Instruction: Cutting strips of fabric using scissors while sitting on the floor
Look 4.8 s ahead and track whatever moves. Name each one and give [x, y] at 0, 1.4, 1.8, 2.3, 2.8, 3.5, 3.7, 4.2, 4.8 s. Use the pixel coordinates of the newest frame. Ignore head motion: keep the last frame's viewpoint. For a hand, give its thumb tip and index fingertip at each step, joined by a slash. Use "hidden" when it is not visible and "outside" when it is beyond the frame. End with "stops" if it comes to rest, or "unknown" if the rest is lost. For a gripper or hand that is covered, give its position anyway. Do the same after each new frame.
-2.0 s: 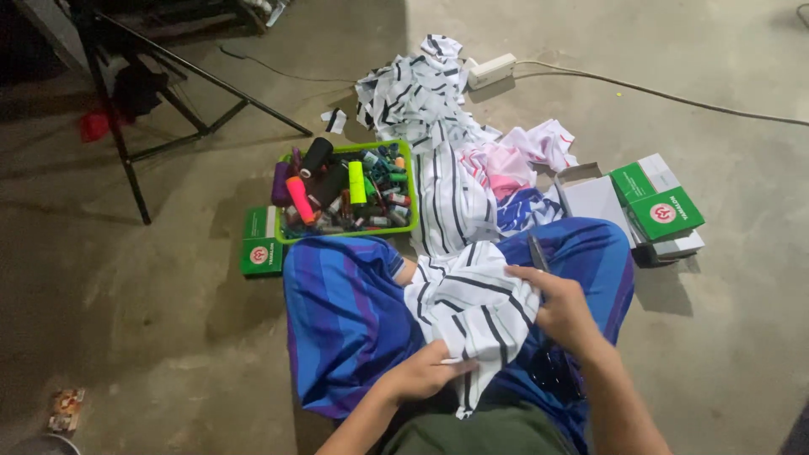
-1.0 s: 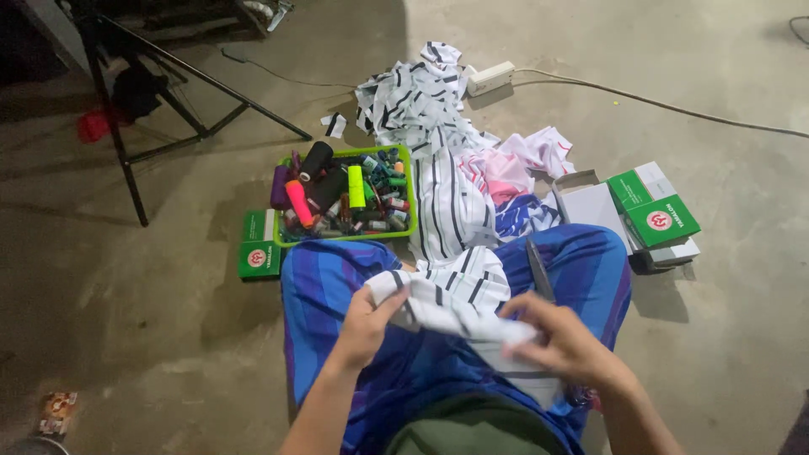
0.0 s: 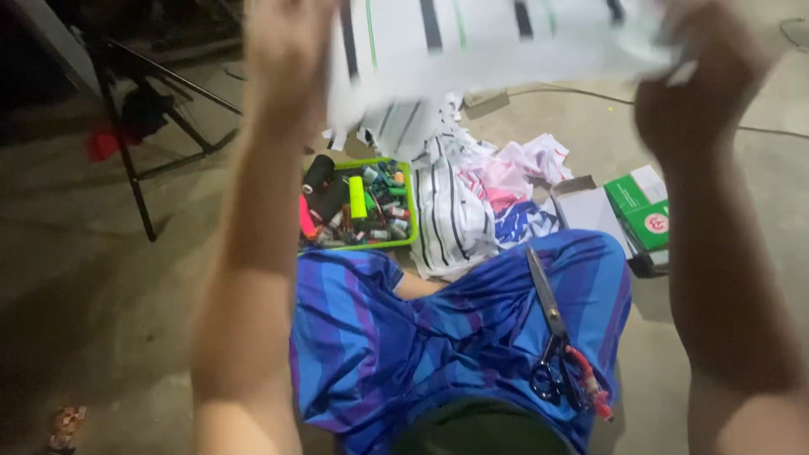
white fabric piece with black stripes: [487, 44] [446, 85] [442, 185] [454, 206] [452, 205] [452, 201] stops
large black tailor scissors: [557, 334] [557, 334] [557, 334] [551, 320] [561, 318] [449, 309] [449, 307] [417, 301] [440, 282]
left hand: [388, 55]/[383, 56] [347, 81]/[367, 85] [412, 256]/[412, 251] [424, 287]/[411, 261] [419, 292]/[430, 278] [444, 290]/[453, 298] [466, 314]/[465, 311] [432, 296]/[432, 274] [463, 281]/[459, 260]
right hand: [658, 35]/[666, 44] [602, 83]/[576, 59] [542, 247]/[521, 230] [540, 317]/[558, 291] [553, 310]/[562, 303] [446, 288]/[439, 283] [449, 292]/[451, 284] [444, 336]/[441, 319] [446, 336]/[448, 315]

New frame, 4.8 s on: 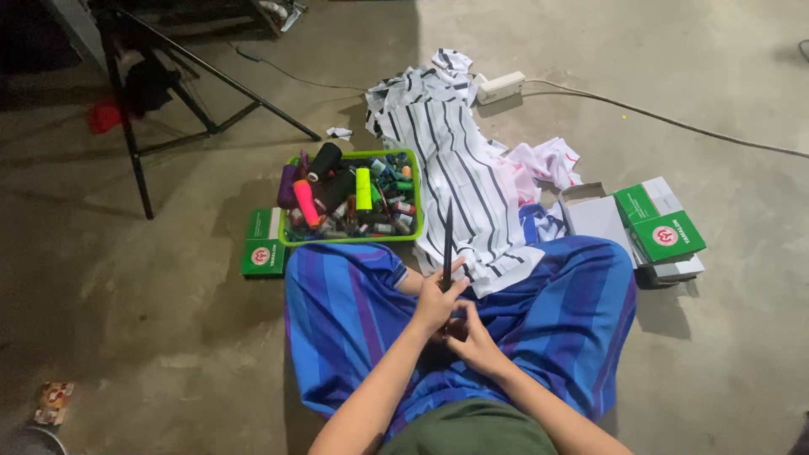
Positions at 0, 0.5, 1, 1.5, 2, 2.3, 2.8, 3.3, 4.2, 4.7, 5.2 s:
white fabric piece with black stripes: [458, 196] [458, 198] [454, 193] [449, 207] [457, 220] [457, 231] [457, 244] [468, 256] [499, 63] [495, 204] [480, 271]
large black tailor scissors: [446, 281] [449, 292] [476, 273] [478, 324] [506, 265] [534, 258] [572, 247] [531, 306] [678, 46] [580, 215] [569, 270]
left hand: [466, 281]/[463, 260] [449, 276]/[458, 269] [433, 281]/[434, 254] [462, 309]/[471, 267] [415, 310]/[425, 293] [448, 352]/[457, 343] [432, 337]/[445, 331] [434, 362]/[443, 353] [431, 23]/outside [451, 294]/[462, 280] [432, 358]/[446, 362]
right hand: [446, 336]/[449, 315] [440, 335]/[447, 309] [459, 308]/[468, 300] [478, 290]/[463, 292] [477, 300]/[490, 285] [500, 291]/[518, 279] [534, 269]/[554, 263] [513, 352]/[524, 330] [606, 84]/[632, 65] [548, 251]/[567, 238] [555, 316]/[561, 294]

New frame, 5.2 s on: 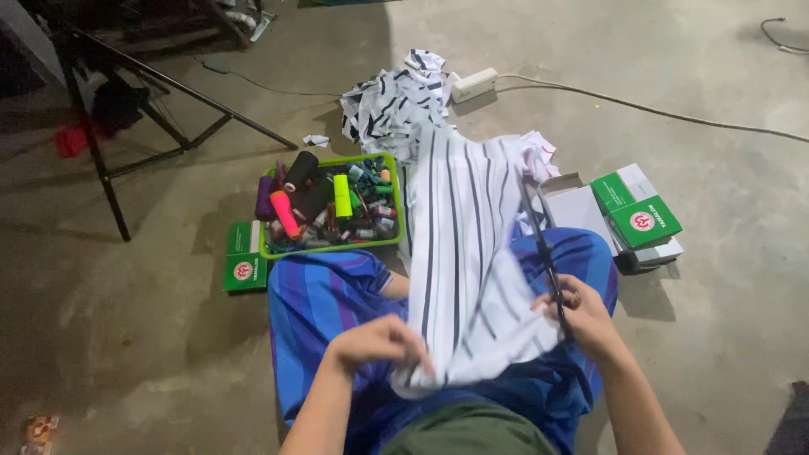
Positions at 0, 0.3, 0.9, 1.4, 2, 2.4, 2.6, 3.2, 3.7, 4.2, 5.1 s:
white fabric piece with black stripes: [461, 265] [459, 260] [459, 251] [449, 296] [428, 95] [410, 194] [417, 207] [416, 208] [400, 186] stops
large black tailor scissors: [546, 259] [541, 270] [502, 280] [508, 254] [566, 56] [509, 185] [527, 183] [513, 283] [462, 306] [447, 320] [450, 317]
left hand: [416, 356]/[430, 360] [447, 303]/[456, 285] [432, 290]/[424, 286] [403, 278]/[397, 284] [363, 135]/[369, 115] [396, 248]/[376, 227] [416, 274]/[423, 261] [414, 277]/[418, 265] [401, 219]/[403, 202] [402, 217]/[398, 189] [423, 246]/[422, 209]
right hand: [538, 305]/[544, 283] [542, 325]/[543, 292] [529, 328]/[522, 304] [527, 285]/[524, 280] [538, 126]/[558, 88] [506, 228]/[512, 204] [519, 234]/[527, 209] [521, 295]/[501, 296] [483, 353]/[461, 328] [476, 382]/[455, 345] [477, 384]/[458, 335]

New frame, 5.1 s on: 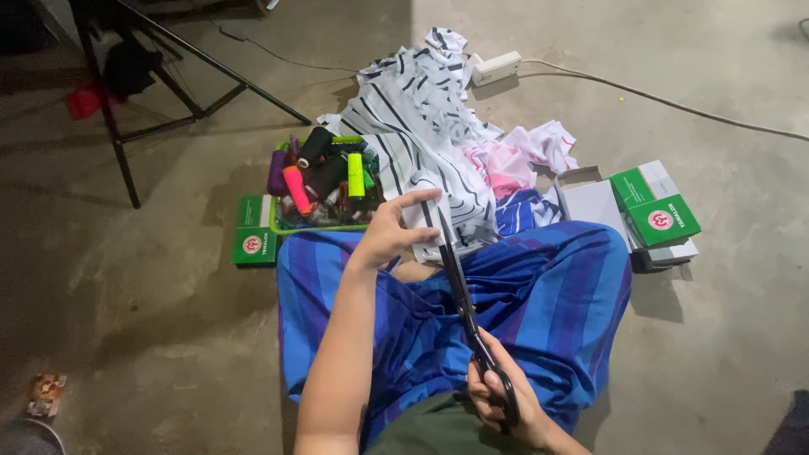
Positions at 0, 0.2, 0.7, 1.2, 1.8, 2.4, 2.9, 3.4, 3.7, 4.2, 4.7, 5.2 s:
left hand: [441, 234]/[442, 196] [446, 242]/[447, 198] [448, 246]/[445, 189] [450, 249]/[448, 192] [442, 241]/[445, 196] [450, 257]/[444, 180] [450, 257]/[443, 183] [452, 260]/[445, 185] [450, 262]/[444, 187] [453, 265]/[444, 188] [450, 262]/[443, 188] [438, 237]/[436, 189]
right hand: [489, 375]/[470, 325] [490, 376]/[472, 327] [490, 376]/[474, 325] [482, 381]/[474, 330] [480, 386]/[472, 330] [490, 388]/[474, 329] [489, 384]/[477, 327] [489, 387]/[481, 331] [490, 385]/[476, 328] [494, 391]/[478, 332] [484, 384]/[476, 329] [486, 388]/[472, 328]

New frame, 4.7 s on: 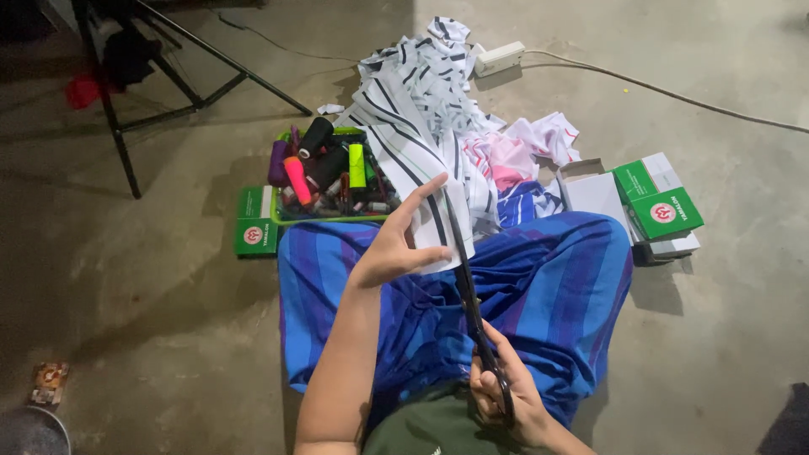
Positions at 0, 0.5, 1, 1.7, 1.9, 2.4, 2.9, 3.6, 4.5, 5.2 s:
left hand: [453, 253]/[445, 178] [440, 228]/[438, 180] [427, 214]/[435, 194] [446, 240]/[443, 177] [447, 242]/[437, 175] [452, 243]/[442, 177] [453, 246]/[440, 182] [452, 251]/[441, 184] [441, 238]/[436, 182] [449, 247]/[436, 181]

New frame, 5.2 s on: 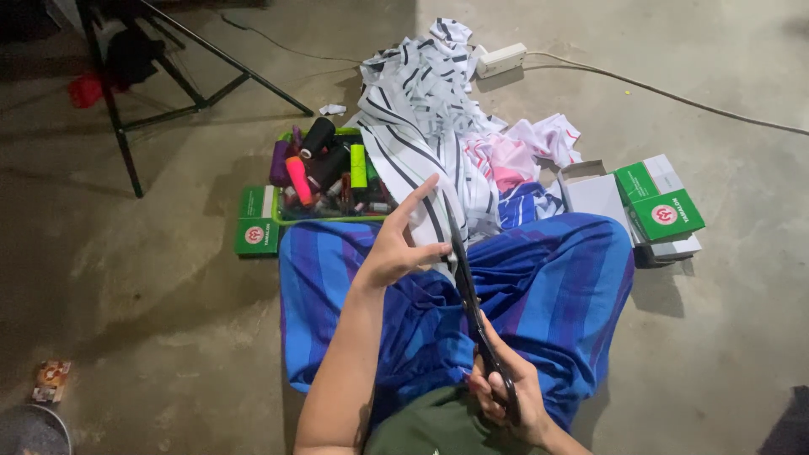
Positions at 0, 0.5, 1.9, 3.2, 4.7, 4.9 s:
left hand: [451, 246]/[439, 180] [451, 244]/[433, 178] [440, 236]/[434, 176] [433, 220]/[438, 188] [446, 248]/[424, 169] [446, 248]/[427, 173]

